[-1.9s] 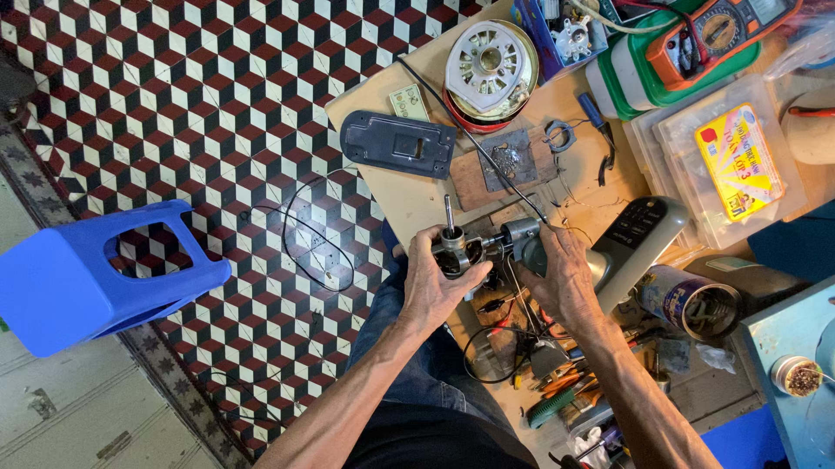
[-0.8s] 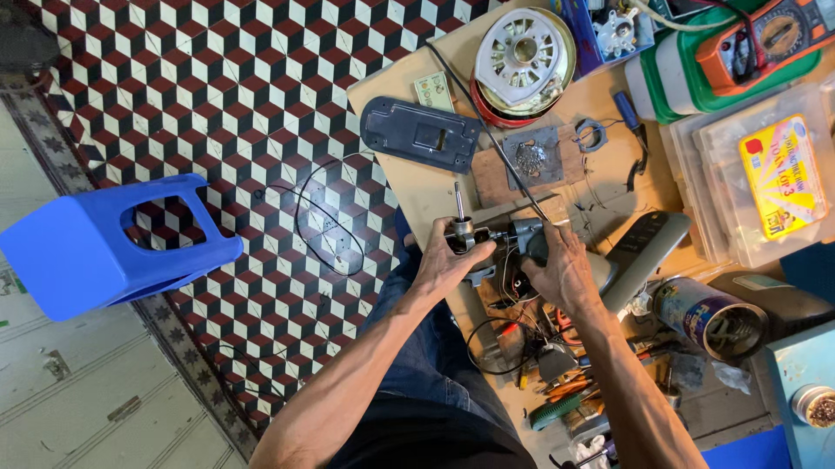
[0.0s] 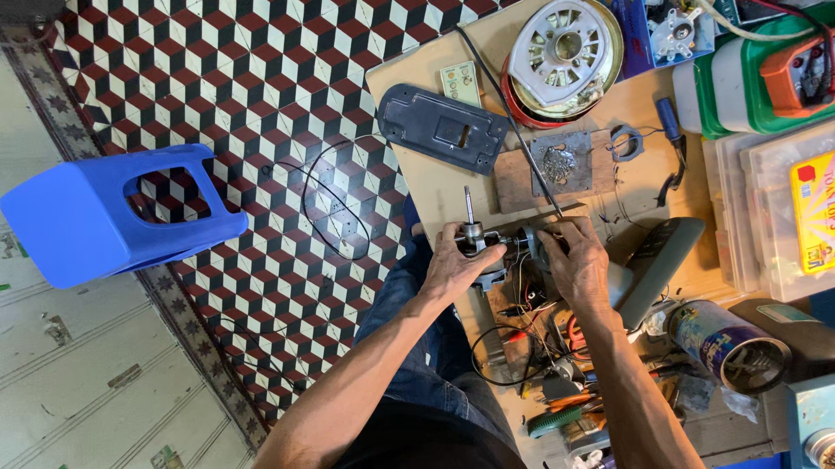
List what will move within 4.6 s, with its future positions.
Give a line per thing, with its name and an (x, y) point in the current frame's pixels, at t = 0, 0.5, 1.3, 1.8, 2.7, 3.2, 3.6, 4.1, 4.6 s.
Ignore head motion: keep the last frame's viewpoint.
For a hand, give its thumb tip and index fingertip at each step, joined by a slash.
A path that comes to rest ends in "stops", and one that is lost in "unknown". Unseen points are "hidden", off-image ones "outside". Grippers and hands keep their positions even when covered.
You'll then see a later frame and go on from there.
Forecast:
metal fan motor with shaft: (474, 242) (474, 242) (478, 243) (478, 243) (479, 244) (477, 243) (477, 246) (504, 256) (522, 258)
gray-brown fan body with control panel: (639, 274) (642, 273) (648, 267) (646, 262) (647, 259) (648, 261) (645, 268) (667, 288) (681, 305)
small black plastic joint piece: (515, 242) (516, 243) (519, 244) (519, 245) (519, 244) (521, 243) (525, 245) (567, 258) (584, 261)
left hand: (501, 252)/(467, 227) (502, 252)/(470, 228) (506, 255)/(470, 229) (506, 256)/(472, 231) (507, 257)/(473, 232) (507, 257)/(474, 230) (504, 263)/(478, 232) (534, 284)/(506, 239) (543, 294)/(520, 223)
right hand: (542, 236)/(548, 225) (542, 235)/(542, 222) (554, 249)/(559, 232) (548, 238)/(557, 235) (547, 241)/(553, 229) (573, 245)/(547, 235) (569, 216)/(541, 203) (607, 236)/(594, 247) (615, 244)/(600, 249)

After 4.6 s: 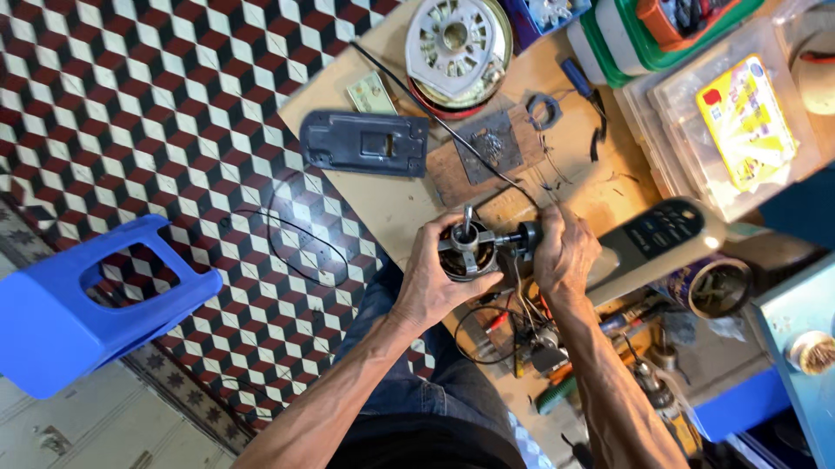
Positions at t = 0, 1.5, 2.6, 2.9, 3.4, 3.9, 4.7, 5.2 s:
metal fan motor with shaft: (467, 250) (490, 224) (502, 210) (512, 214) (527, 207) (530, 207) (530, 218) (528, 224)
gray-brown fan body with control panel: (629, 253) (653, 240) (671, 247) (686, 260) (701, 247) (706, 247) (702, 250) (699, 253)
blue-handled pliers: (624, 318) (620, 325) (707, 340) (734, 286) (760, 278) (830, 292) (793, 353) outside
small black plastic joint piece: (524, 237) (529, 226) (541, 217) (553, 223) (569, 216) (571, 215) (572, 227) (576, 232)
left hand: (496, 279)/(456, 217) (496, 253)/(500, 193) (506, 243)/(518, 179) (512, 244)/(531, 183) (523, 235)/(545, 174) (527, 233)/(548, 177) (528, 244)/(550, 188) (527, 243)/(550, 193)
right hand: (554, 212)/(544, 219) (584, 310)/(590, 325) (599, 344)/(607, 313) (586, 273)/(598, 247) (581, 274)/(604, 243) (589, 277)/(615, 238) (579, 300)/(596, 291) (595, 251)/(568, 255)

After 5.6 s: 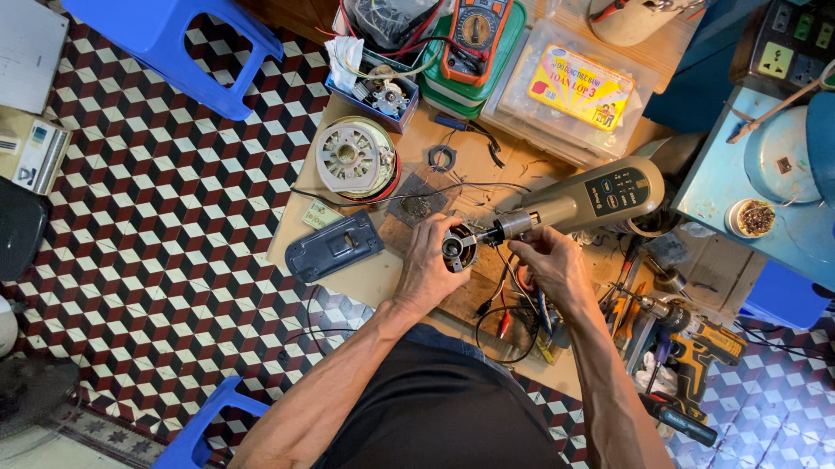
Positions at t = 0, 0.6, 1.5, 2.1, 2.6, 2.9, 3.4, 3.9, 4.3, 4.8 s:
metal fan motor with shaft: (457, 248) (456, 248) (456, 249) (456, 251) (449, 249) (446, 254) (452, 279) stops
gray-brown fan body with control panel: (581, 202) (580, 200) (580, 200) (580, 199) (570, 197) (565, 201) (562, 198) (554, 197) stops
small black plastic joint piece: (492, 236) (492, 235) (492, 236) (490, 236) (481, 235) (476, 238) (471, 250) stops
left hand: (468, 264)/(457, 220) (468, 265)/(455, 220) (468, 266)/(454, 222) (467, 269)/(452, 224) (465, 268)/(444, 224) (464, 273)/(436, 229) (480, 300)/(448, 262) (468, 294)/(439, 257) (464, 292)/(438, 253) (456, 288)/(438, 254)
right hand: (518, 244)/(520, 249) (524, 242)/(517, 243) (519, 241)/(518, 242) (519, 238)/(514, 239) (523, 250)/(516, 261) (526, 239)/(515, 247) (528, 240)/(514, 257) (517, 291)/(504, 288) (467, 273)/(497, 249) (487, 300)/(497, 284)

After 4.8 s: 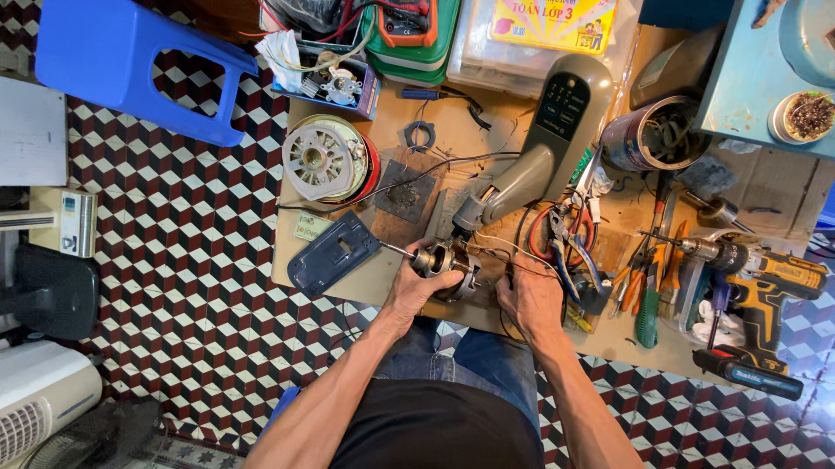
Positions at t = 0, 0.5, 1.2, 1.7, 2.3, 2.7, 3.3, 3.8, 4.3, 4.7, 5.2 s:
gray-brown fan body with control panel: (545, 150) (545, 150) (573, 153) (587, 162) (586, 160) (585, 153) (609, 142) (605, 145) (589, 143) (588, 137) (585, 136)
small black plastic joint piece: (461, 233) (461, 233) (469, 225) (459, 217) (455, 215) (455, 218) (458, 218) (455, 221) (453, 217) (449, 217) (448, 211)
left hand: (456, 276)/(435, 241) (463, 278)/(446, 250) (463, 281)/(433, 261) (479, 223)/(465, 203) (480, 220)/(469, 201) (480, 225)/(467, 205) (478, 230)/(464, 206) (471, 233)/(467, 207) (467, 230)/(463, 205) (464, 235)/(457, 206) (458, 231)/(455, 199)
right hand: (501, 279)/(508, 260) (524, 235)/(528, 231) (510, 185)/(513, 187) (515, 176)/(516, 182) (520, 178)/(518, 183) (518, 182)/(517, 183) (553, 161)/(544, 166) (562, 174)/(542, 183) (545, 185)/(526, 188) stops

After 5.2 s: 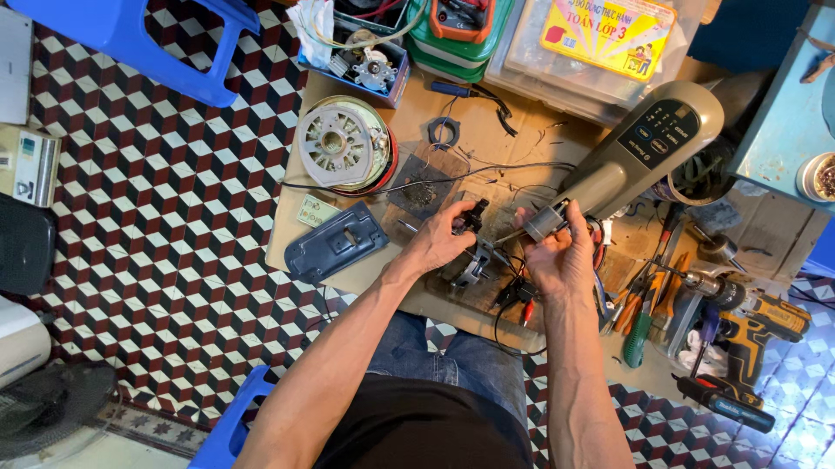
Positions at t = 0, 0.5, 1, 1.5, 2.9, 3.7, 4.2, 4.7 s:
metal fan motor with shaft: (467, 263) (467, 263) (467, 263) (467, 263) (467, 263) (482, 266) (481, 265) (495, 261)
gray-brown fan body with control panel: (624, 163) (628, 183) (628, 200) (568, 164) (557, 173) (564, 192) stops
small black plastic joint piece: (470, 218) (467, 219) (462, 223) (456, 227) (464, 224) (453, 267) (453, 266) (463, 263)
left hand: (472, 237)/(471, 202) (470, 231)/(468, 205) (464, 232)/(466, 210) (456, 237)/(462, 215) (479, 237)/(465, 212) (475, 278)/(471, 265) (472, 274)/(468, 262) (483, 271)/(477, 259)
right hand: (576, 204)/(551, 205) (567, 212)/(550, 210) (561, 236)/(537, 228) (561, 220)/(522, 211) (551, 228)/(562, 222) (572, 268)/(577, 257) (597, 290)/(615, 278) (633, 349)/(638, 343)

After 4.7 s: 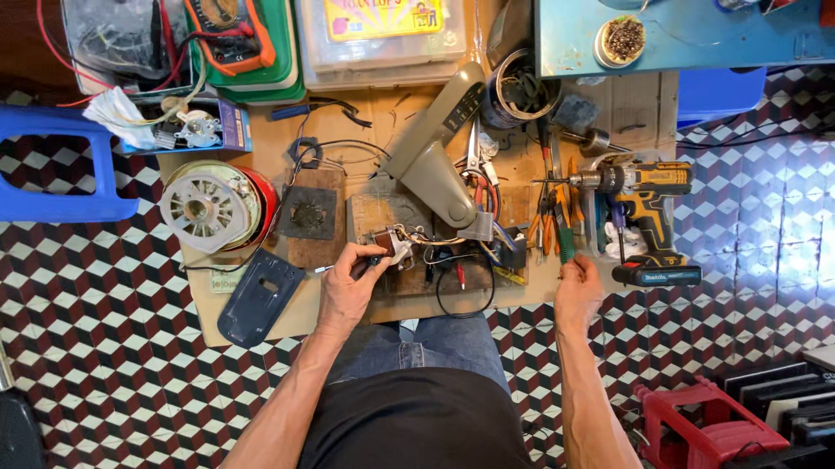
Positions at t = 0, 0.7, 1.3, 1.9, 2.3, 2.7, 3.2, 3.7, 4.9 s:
blue-handled pliers: (496, 240) (496, 240) (503, 211) (385, 272) (386, 269) (378, 267) (393, 261) (387, 267) (399, 274)
left hand: (386, 261)/(378, 253) (375, 264)/(365, 245) (373, 259)/(365, 243) (378, 255)/(369, 239) (378, 253)/(369, 237) (380, 259)/(376, 245) (378, 255)/(373, 237) (381, 254)/(374, 235) (370, 257)/(362, 237)
right hand: (569, 263)/(574, 256) (529, 247)/(541, 232) (504, 237)/(523, 209) (396, 304)/(398, 238) (397, 300)/(403, 245) (390, 298)/(386, 240) (400, 292)/(412, 232) (395, 297)/(400, 239) (402, 296)/(404, 259)

